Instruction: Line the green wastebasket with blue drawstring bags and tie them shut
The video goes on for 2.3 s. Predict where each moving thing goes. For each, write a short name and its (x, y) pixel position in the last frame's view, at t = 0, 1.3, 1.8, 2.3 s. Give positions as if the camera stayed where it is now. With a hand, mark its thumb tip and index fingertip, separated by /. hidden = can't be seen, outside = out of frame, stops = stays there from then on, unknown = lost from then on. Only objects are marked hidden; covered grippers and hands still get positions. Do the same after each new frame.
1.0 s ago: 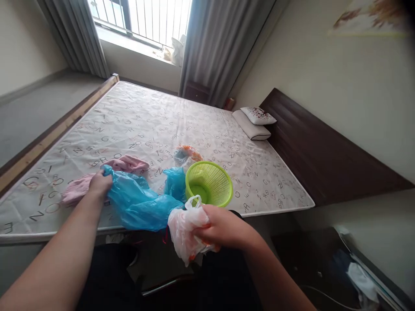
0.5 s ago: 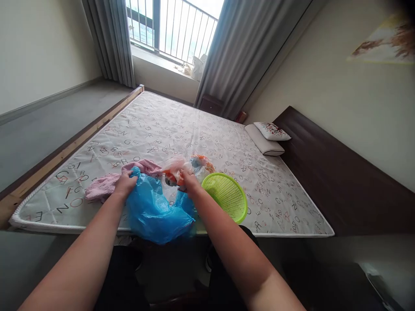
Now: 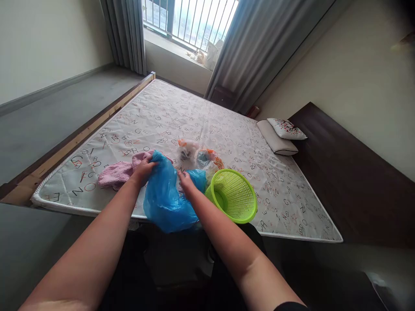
blue drawstring bag: (165, 197) hidden (198, 176) (198, 176)
right hand: (179, 170)/(183, 171) (191, 196)/(187, 192) (191, 204)/(185, 204) (190, 207)/(186, 205)

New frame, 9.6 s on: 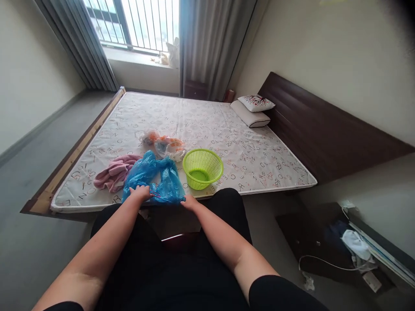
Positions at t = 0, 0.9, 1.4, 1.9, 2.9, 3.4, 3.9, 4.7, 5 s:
blue drawstring bag: (168, 184) (176, 185) (173, 199) (178, 196) (182, 205) (183, 212) (211, 152) (208, 158) (205, 160)
left hand: (154, 194)/(151, 190) (169, 194)/(169, 192) (167, 198)/(168, 195) (156, 203)/(156, 199) (169, 209)/(169, 197) unknown
right hand: (177, 201)/(180, 198) (182, 187)/(181, 184) (177, 202)/(177, 194) (198, 188)/(199, 191) (200, 187)/(198, 191) (197, 213)/(202, 211) (246, 130)/(242, 129) (236, 147)/(239, 144) (236, 157)/(243, 154)

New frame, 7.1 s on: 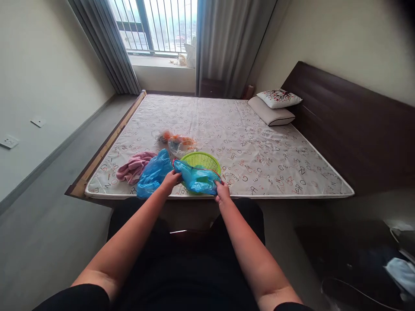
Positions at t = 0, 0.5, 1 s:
left hand: (184, 173)/(182, 171) (177, 174)/(177, 174) (176, 183)/(174, 174)
right hand: (214, 179)/(219, 180) (232, 180)/(230, 177) (227, 177)/(229, 173)

